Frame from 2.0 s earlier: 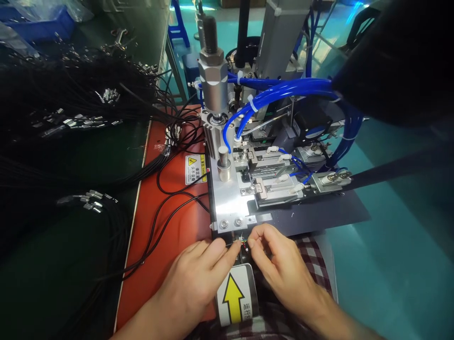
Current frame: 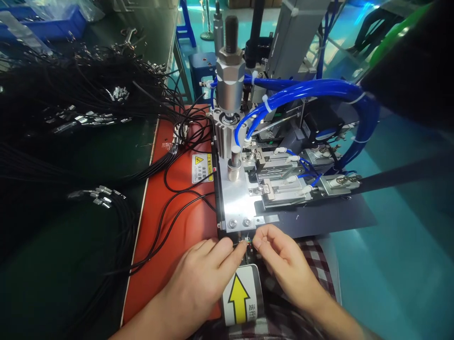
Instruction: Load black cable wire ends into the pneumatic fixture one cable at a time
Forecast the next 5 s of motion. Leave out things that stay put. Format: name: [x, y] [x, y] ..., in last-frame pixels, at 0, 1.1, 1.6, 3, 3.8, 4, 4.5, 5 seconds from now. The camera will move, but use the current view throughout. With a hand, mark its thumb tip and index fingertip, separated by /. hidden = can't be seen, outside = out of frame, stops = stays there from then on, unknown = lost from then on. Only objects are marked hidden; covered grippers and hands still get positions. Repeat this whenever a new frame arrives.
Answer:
right hand: [256, 236]/[258, 249] [252, 238]/[253, 247] [258, 242]/[256, 250] [255, 251]/[254, 256] [258, 242]/[258, 251] stops

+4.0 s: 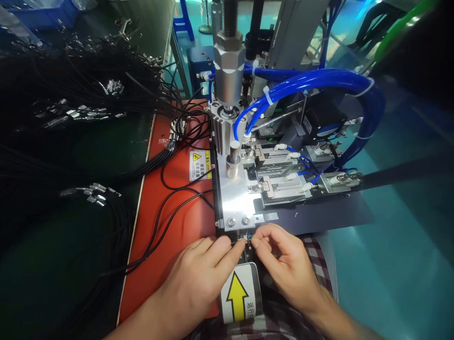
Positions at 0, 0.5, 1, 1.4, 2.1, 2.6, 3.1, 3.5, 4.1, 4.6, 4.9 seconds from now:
right hand: [256, 239]/[256, 247] [257, 238]/[256, 250] [255, 237]/[257, 249] [255, 238]/[252, 245] [255, 235]/[255, 246] [251, 236]/[249, 243] [249, 233]/[251, 247] [253, 249]/[250, 256] [255, 243]/[252, 249] [258, 231]/[254, 241] [250, 231]/[252, 244]

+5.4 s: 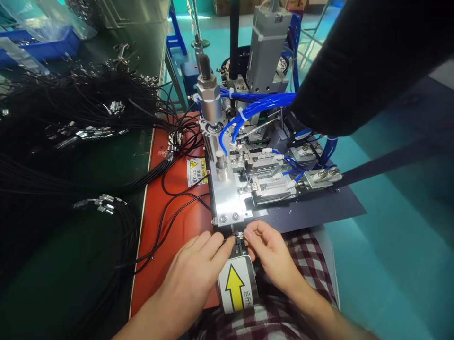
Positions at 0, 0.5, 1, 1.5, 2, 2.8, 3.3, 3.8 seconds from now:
black cable with stripped wire ends: [236, 235] [236, 235] [236, 239] [237, 237] [237, 237] [238, 238] [216, 248] [216, 248]
left hand: [220, 253]/[235, 240] [216, 252]/[233, 238] [223, 259]/[235, 239] [223, 257]/[235, 238] [222, 257]/[235, 239] [223, 263]/[237, 240] [201, 301]/[189, 271] [190, 287]/[192, 252]

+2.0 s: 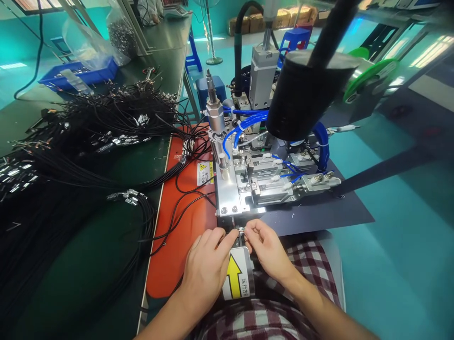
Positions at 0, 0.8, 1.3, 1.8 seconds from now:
black cable with stripped wire ends: [237, 230] [238, 231] [219, 238] [219, 238]
left hand: [224, 247]/[236, 233] [224, 250]/[238, 233] [204, 282]/[195, 253] [195, 268]/[198, 240]

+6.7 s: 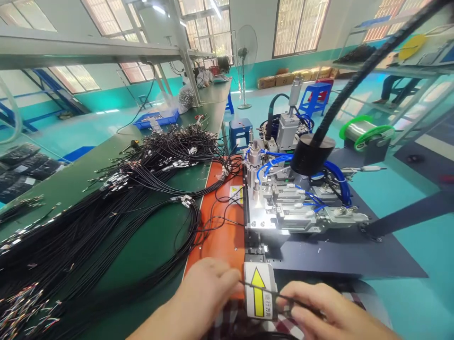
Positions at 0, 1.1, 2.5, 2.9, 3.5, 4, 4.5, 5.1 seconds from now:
black cable with stripped wire ends: [261, 289] [271, 271] [272, 268] [268, 267] [266, 265] [271, 274] [265, 265] [265, 265]
left hand: [242, 277]/[234, 300] [278, 270]/[276, 275] [274, 259]/[271, 273] [272, 265]/[268, 271] [268, 261]/[265, 269] [273, 269]/[269, 278] [266, 262]/[261, 271] [268, 264]/[261, 271]
right hand: [285, 302]/[278, 310] [288, 260]/[287, 268] [274, 267]/[278, 281] [271, 272]/[273, 283] [268, 263]/[272, 273] [271, 263]/[274, 275] [265, 265]/[270, 273] [265, 263]/[270, 273]

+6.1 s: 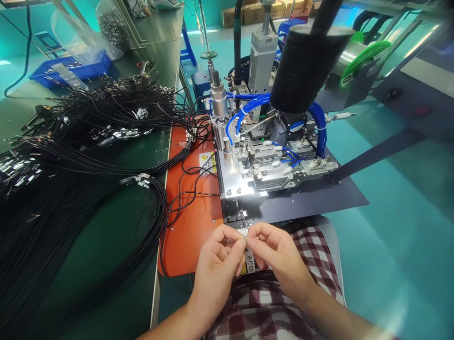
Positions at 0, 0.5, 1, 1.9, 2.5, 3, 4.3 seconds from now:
black cable with stripped wire ends: [245, 238] [245, 238] [244, 238] [247, 241] [240, 213] stops
left hand: [247, 237]/[241, 246] [247, 237]/[241, 248] [247, 237]/[241, 247] [248, 240]/[245, 251] [233, 220]/[244, 219] [233, 222]/[243, 218] [233, 225]/[242, 218]
right hand: [244, 238]/[250, 244] [244, 237]/[250, 244] [248, 237]/[252, 244] [252, 234]/[259, 246] [248, 208]/[253, 217] [247, 207]/[251, 216] [249, 210]/[252, 218]

